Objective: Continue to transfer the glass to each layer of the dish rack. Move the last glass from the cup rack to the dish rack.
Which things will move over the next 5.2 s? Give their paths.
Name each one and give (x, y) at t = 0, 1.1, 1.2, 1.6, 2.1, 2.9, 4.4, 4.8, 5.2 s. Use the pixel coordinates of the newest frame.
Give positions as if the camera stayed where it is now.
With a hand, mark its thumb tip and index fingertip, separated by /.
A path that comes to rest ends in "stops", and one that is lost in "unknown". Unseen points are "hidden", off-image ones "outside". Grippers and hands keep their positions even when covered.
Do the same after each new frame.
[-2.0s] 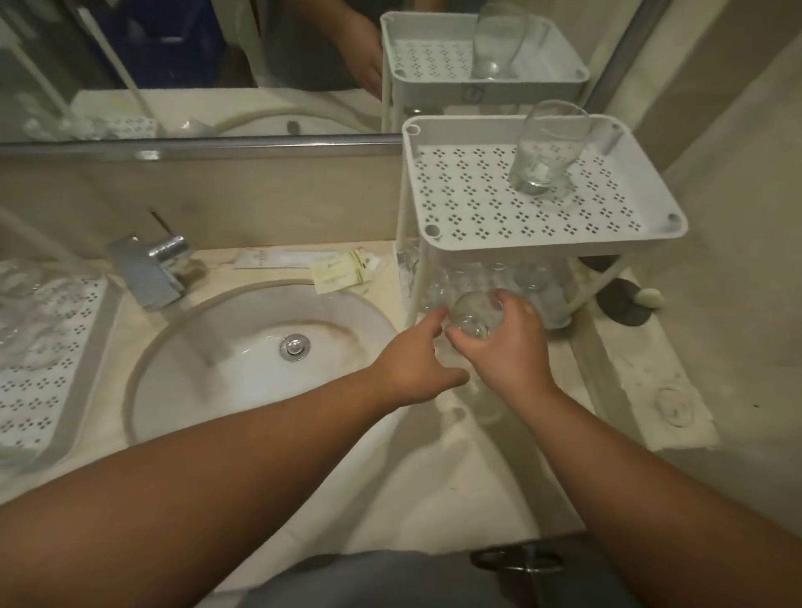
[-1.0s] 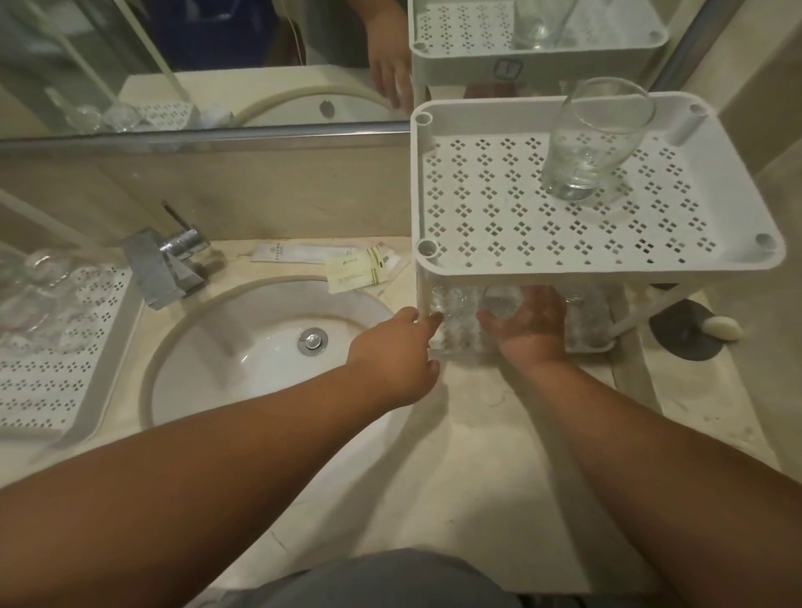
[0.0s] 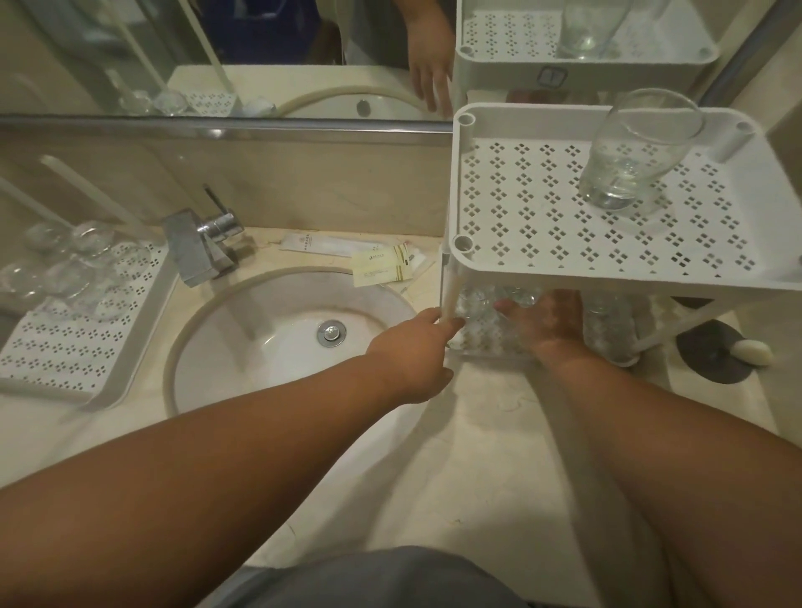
clear drinking glass: (78, 288) (78, 288) (78, 288) (78, 288) (78, 288) (68, 303) outside outside outside
left hand: (446, 364)/(460, 310) (211, 370)/(209, 314) (171, 364)/(166, 303) outside outside (32, 334)/(51, 314) outside outside outside
right hand: (494, 295)/(542, 291) (254, 378)/(290, 326) (205, 370)/(239, 314) (61, 336)/(77, 259) (13, 296)/outside (44, 327)/(55, 280) outside outside outside

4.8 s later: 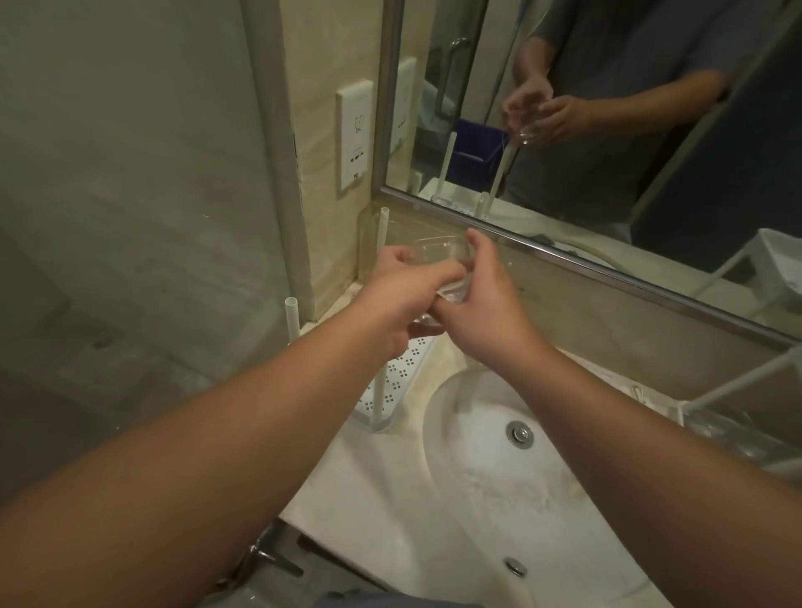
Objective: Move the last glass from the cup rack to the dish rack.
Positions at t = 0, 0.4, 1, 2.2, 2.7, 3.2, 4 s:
clear drinking glass: (439, 270) (519, 311) (736, 443) outside outside outside outside
left hand: (462, 275)/(421, 252) (544, 341)/(506, 284) (764, 476)/(729, 414) outside outside outside (781, 528)/(760, 496)
right hand: (420, 296)/(468, 225) (493, 340)/(538, 277) (696, 459)/(747, 423) outside outside outside (770, 538)/outside

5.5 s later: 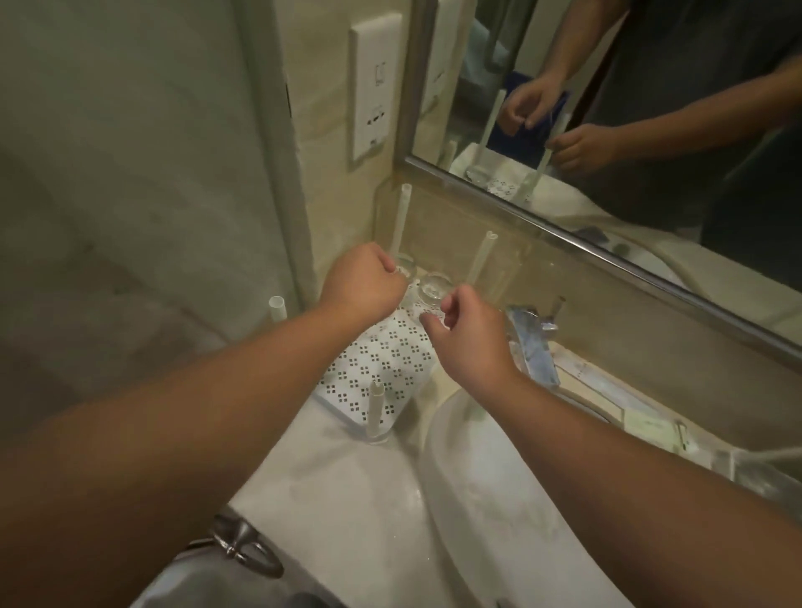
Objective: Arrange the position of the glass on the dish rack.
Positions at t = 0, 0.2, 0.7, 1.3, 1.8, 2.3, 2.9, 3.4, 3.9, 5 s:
clear drinking glass: hidden hidden (381, 299) (390, 291) (441, 292) (506, 359) (515, 338) (515, 369) (625, 440) outside
left hand: (395, 274)/(394, 271) (390, 294)/(382, 263) (394, 312)/(378, 273) (406, 308)/(393, 258) (465, 317)/(454, 244) (532, 389)/(536, 295) (524, 379)/(500, 284) (523, 418)/(503, 336) (620, 490)/(620, 408) outside
right hand: (425, 315)/(445, 314) (411, 315)/(421, 297) (416, 323)/(422, 309) (415, 334)/(423, 323) (468, 344)/(454, 352) (524, 352)/(468, 354) (565, 309)/(517, 330) (483, 377)/(528, 307) (587, 449)/(645, 386) outside

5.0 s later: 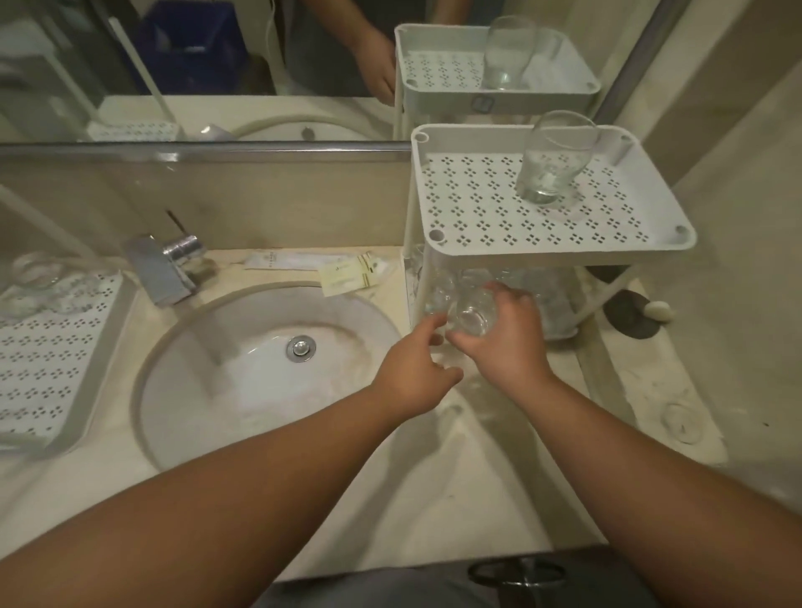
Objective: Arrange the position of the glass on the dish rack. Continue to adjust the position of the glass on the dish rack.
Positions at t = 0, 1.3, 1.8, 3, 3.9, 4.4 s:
clear drinking glass: (472, 313) (454, 311) (455, 311) hidden hidden hidden
left hand: (461, 370)/(445, 313) (464, 367)/(428, 320) (461, 366)/(433, 321) (16, 296)/(1, 249) outside outside
right hand: (447, 329)/(481, 283) (436, 326)/(460, 283) (436, 328)/(462, 281) (78, 317)/(81, 273) (11, 292)/(1, 248) (28, 295)/(33, 263)

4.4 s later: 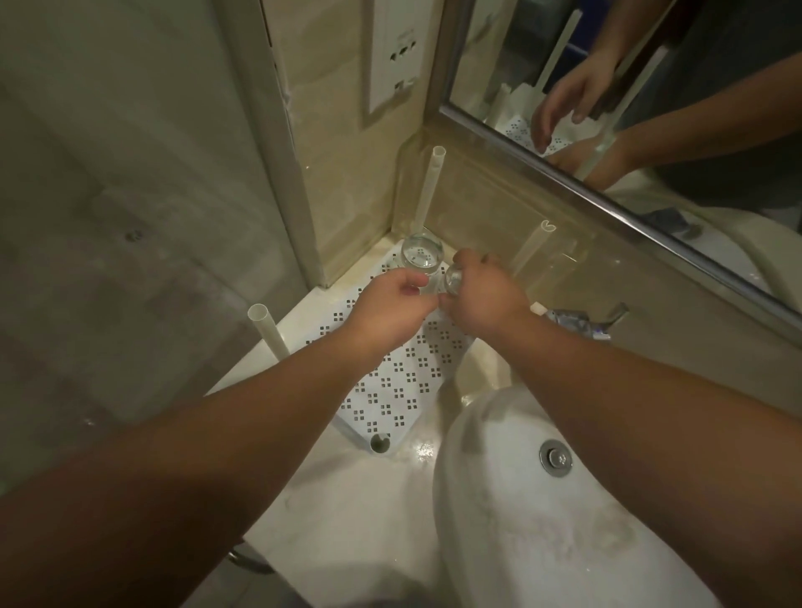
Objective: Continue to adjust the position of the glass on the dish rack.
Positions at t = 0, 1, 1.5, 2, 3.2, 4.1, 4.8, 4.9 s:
clear drinking glass: (454, 285) (472, 274) (475, 367) (480, 360) (718, 486) outside outside outside
left hand: (433, 295)/(428, 276) (455, 271)/(490, 341) (506, 337)/(545, 434) (513, 343)/(501, 367) outside/(788, 497) outside outside outside
right hand: (439, 296)/(457, 266) (456, 310)/(488, 242) (453, 435)/(473, 346) (479, 462)/(553, 303) (675, 548)/(798, 470) outside outside outside

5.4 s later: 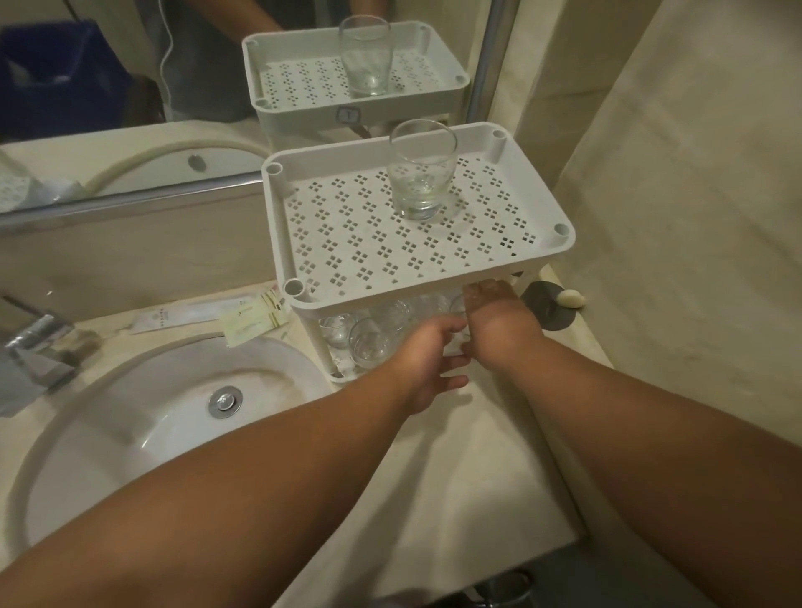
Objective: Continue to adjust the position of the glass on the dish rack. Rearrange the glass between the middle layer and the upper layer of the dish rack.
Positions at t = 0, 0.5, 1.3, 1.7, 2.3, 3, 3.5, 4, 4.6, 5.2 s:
left hand: (463, 326)/(469, 326) (464, 312)/(470, 312) (441, 319)/(431, 311) (414, 350)/(413, 333) (148, 420)/(154, 394) outside outside outside outside outside
right hand: (466, 340)/(468, 287) (471, 313)/(459, 298) (464, 301)/(462, 293) (437, 338)/(445, 302) (241, 436)/(231, 397) outside outside outside outside outside

